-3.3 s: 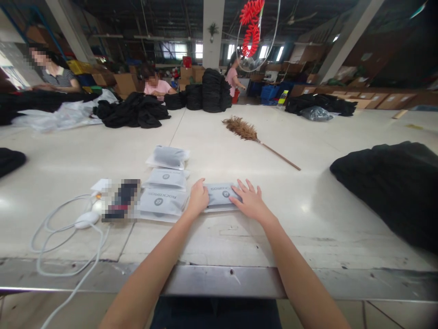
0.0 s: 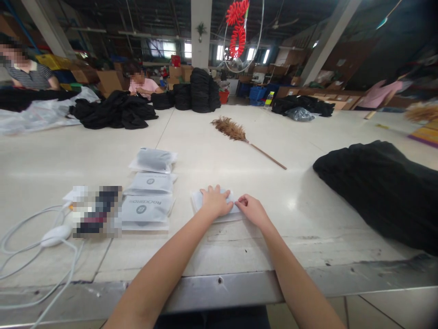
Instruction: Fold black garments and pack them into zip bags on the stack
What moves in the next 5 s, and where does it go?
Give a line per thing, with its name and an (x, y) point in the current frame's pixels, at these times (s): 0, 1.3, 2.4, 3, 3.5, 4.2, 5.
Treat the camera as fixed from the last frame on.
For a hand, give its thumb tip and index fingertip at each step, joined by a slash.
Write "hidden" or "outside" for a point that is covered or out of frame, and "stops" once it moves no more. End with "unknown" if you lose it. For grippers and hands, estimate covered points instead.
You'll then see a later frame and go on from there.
frosted zip bag: (216, 204) (198, 184) (207, 177) (216, 174) stops
frosted zip bag: (145, 211) (142, 214) (155, 210) (154, 210) (154, 210) (170, 211) (202, 214)
left hand: (234, 203)/(230, 193) (154, 231)/(153, 208) (158, 222)/(164, 202) (157, 221)/(162, 202) (157, 221)/(161, 202) (167, 221)/(168, 207) (179, 208)/(183, 208)
right hand: (237, 202)/(238, 203) (191, 193)/(186, 182) (206, 187)/(201, 177) (211, 186)/(213, 173) (209, 186)/(212, 174) (182, 213)/(179, 200) (214, 202)/(215, 196)

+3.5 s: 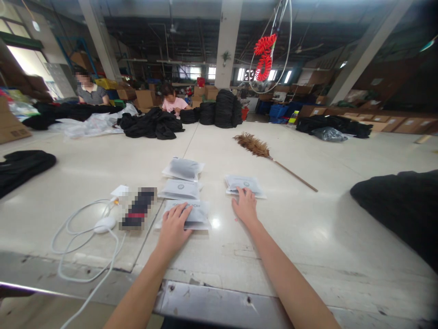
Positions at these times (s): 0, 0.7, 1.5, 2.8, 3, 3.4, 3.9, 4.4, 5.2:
frosted zip bag: (185, 215) (200, 218) (235, 226) (230, 228) (230, 231) (230, 233) (228, 228) (214, 232) (198, 235)
black garment: hidden hidden hidden (231, 218) (230, 220) (234, 223) (240, 221) (275, 194) (278, 210)
left hand: (188, 226)/(193, 208) (198, 227)/(200, 213) (212, 215)/(214, 216) (223, 228)/(220, 214) (231, 241)/(227, 219) (228, 241)/(228, 219) (222, 232)/(226, 229) (197, 234)/(194, 219) (226, 219)/(226, 204)
right hand: (235, 198)/(238, 187) (214, 221)/(211, 208) (247, 214)/(247, 209) (239, 223)/(236, 224) (237, 218)/(233, 222) (238, 231)/(237, 221) (239, 225)/(239, 218) (274, 204)/(283, 198) (286, 217)/(286, 204)

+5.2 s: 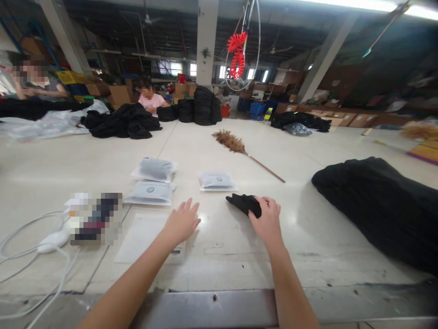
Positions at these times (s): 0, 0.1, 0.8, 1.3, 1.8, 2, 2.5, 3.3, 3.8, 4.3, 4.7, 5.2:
frosted zip bag: (217, 181) (217, 181) (199, 182) (150, 188) (146, 189) stops
frosted zip bag: (148, 238) (148, 238) (148, 238) (148, 238) (148, 238) (148, 238) (148, 238) (148, 238) (148, 238) (149, 240) (129, 226) (134, 227)
black garment: (244, 204) (245, 204) (242, 204) (240, 204) (213, 214) (222, 213) (231, 193) (223, 195) (230, 222) (230, 216) (230, 216) (231, 226)
left hand: (196, 219)/(197, 203) (206, 202)/(210, 188) (178, 177)/(190, 170) (131, 197)/(144, 184) (195, 216)/(203, 203) (202, 218)/(207, 218) (187, 203)/(191, 204) (191, 206)/(193, 208) (200, 233)/(202, 227) (169, 237)/(165, 219) (167, 225)/(165, 212) (225, 286)/(228, 245)
right hand: (252, 210)/(251, 198) (250, 212)/(248, 202) (243, 216)/(238, 206) (241, 216)/(237, 206) (222, 229)/(218, 220) (229, 226)/(230, 219) (267, 203)/(269, 199) (248, 210)/(241, 205) (250, 239)/(252, 234) (246, 231)/(245, 229) (246, 232)/(246, 229) (258, 238)/(257, 235)

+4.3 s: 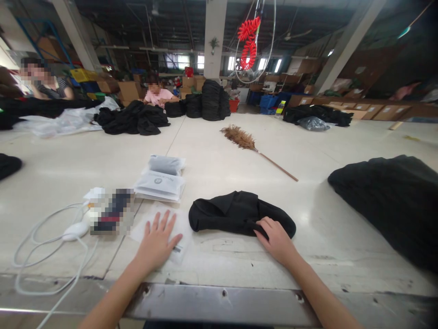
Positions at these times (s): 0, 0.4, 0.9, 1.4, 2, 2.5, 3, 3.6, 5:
frosted zip bag: (159, 185) (159, 185) (159, 185) (159, 185) (159, 185) (159, 185) (159, 185) (147, 185) (211, 226)
frosted zip bag: (161, 236) (142, 221) (147, 222) stops
black garment: (240, 214) (240, 215) (242, 226) (241, 177) (226, 192) (227, 194) (223, 196) (219, 193) (219, 193)
left hand: (179, 233)/(175, 215) (177, 221)/(175, 208) (235, 284)/(238, 244) (209, 156)/(212, 158) (204, 206)/(203, 208) (220, 200)/(215, 189) (192, 191)/(197, 183) (138, 194)/(130, 183) (193, 218)/(198, 217)
right hand: (257, 230)/(255, 228) (256, 231)/(256, 228) (269, 238)/(268, 235) (261, 165)/(261, 161) (259, 208)/(251, 203) (269, 211)/(264, 208) (264, 207)/(257, 205) (174, 192)/(166, 187) (203, 212)/(204, 214)

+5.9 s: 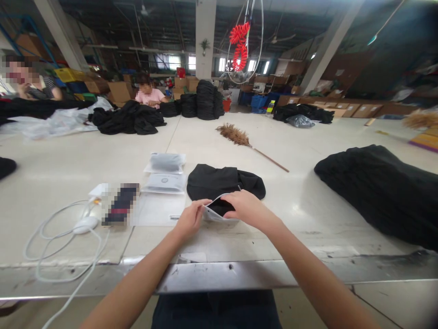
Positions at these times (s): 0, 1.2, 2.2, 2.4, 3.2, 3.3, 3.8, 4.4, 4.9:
frosted zip bag: (219, 214) (216, 200) (164, 210) (174, 204) (164, 214) (158, 211) (160, 210) stops
black garment: (221, 207) (257, 155) (236, 185) stops
left hand: (203, 209)/(209, 202) (204, 208)/(206, 208) (140, 206)/(134, 200) (141, 219)/(143, 215) (154, 218)/(155, 208) (149, 217)/(152, 207) (165, 225)/(165, 211) (163, 216)/(163, 206) (164, 211)/(166, 201)
right hand: (224, 212)/(222, 204) (253, 163)/(262, 161) (200, 207)/(201, 211) (194, 218)/(195, 228) (169, 245)/(169, 210) (161, 256)/(159, 222) (178, 201)/(178, 199) (170, 227)/(173, 209) (185, 203)/(185, 198)

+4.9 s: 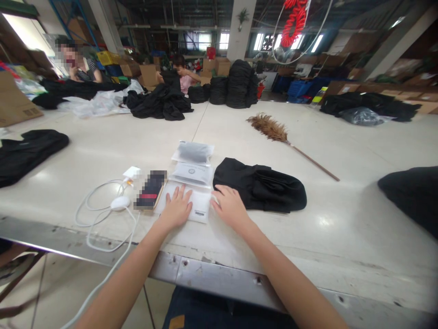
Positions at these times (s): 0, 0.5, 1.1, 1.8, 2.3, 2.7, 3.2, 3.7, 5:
black garment: (271, 186) (273, 190) (263, 211) (295, 233) (316, 196) (332, 216) (253, 211) (248, 236) (249, 194)
left hand: (190, 203)/(191, 192) (221, 197)/(222, 190) (228, 212)/(234, 209) (261, 226)/(253, 209) (259, 195)/(254, 196) (261, 174)/(282, 200) (229, 199)/(233, 198) (229, 215)/(234, 214) (251, 186)/(243, 175)
right hand: (214, 200)/(213, 193) (289, 184)/(288, 187) (299, 229)/(290, 212) (308, 181)/(299, 183) (402, 173)/(349, 167) (343, 195)/(340, 188) (291, 208)/(286, 206) (281, 242)/(277, 231) (295, 195)/(293, 185)

